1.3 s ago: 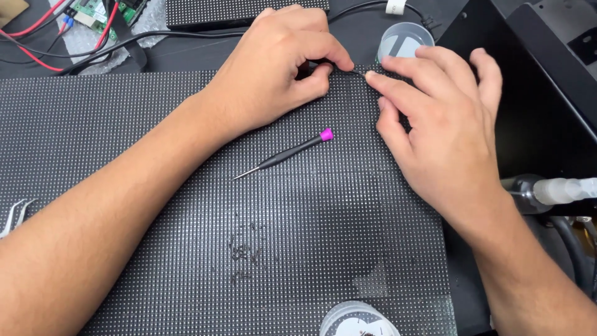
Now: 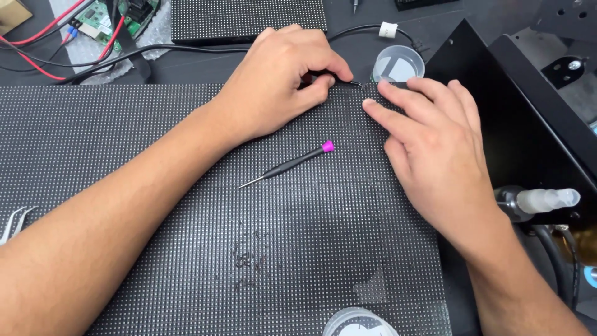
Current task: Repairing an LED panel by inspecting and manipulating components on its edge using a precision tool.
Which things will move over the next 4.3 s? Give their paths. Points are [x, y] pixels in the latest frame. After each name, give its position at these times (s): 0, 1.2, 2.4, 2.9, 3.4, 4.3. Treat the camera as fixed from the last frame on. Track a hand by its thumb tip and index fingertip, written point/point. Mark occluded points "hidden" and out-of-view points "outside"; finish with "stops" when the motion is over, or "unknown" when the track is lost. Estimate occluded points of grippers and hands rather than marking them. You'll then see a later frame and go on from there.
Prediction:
black curved-tip tweezers: [322, 74] [323, 73] [319, 55] [309, 54] [313, 52] [298, 40]
left hand: [329, 78]/[349, 81] [332, 76]/[352, 81] [329, 57]/[329, 56] [324, 55]/[327, 56] [325, 56]/[323, 65] [311, 34]/[291, 57]
right hand: [393, 131]/[369, 104] [398, 152]/[372, 116] [377, 104]/[375, 84] [365, 91]/[367, 91] [367, 91]/[376, 90] [368, 96]/[377, 88]

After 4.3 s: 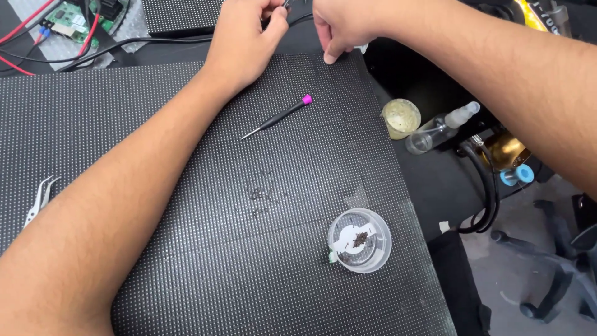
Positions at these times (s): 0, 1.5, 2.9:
left hand: [280, 10]/[268, 28] [283, 12]/[286, 22] [290, 16]/[292, 24]
right hand: [328, 64]/[334, 56] [355, 119]/[361, 87] [396, 184]/[394, 146]

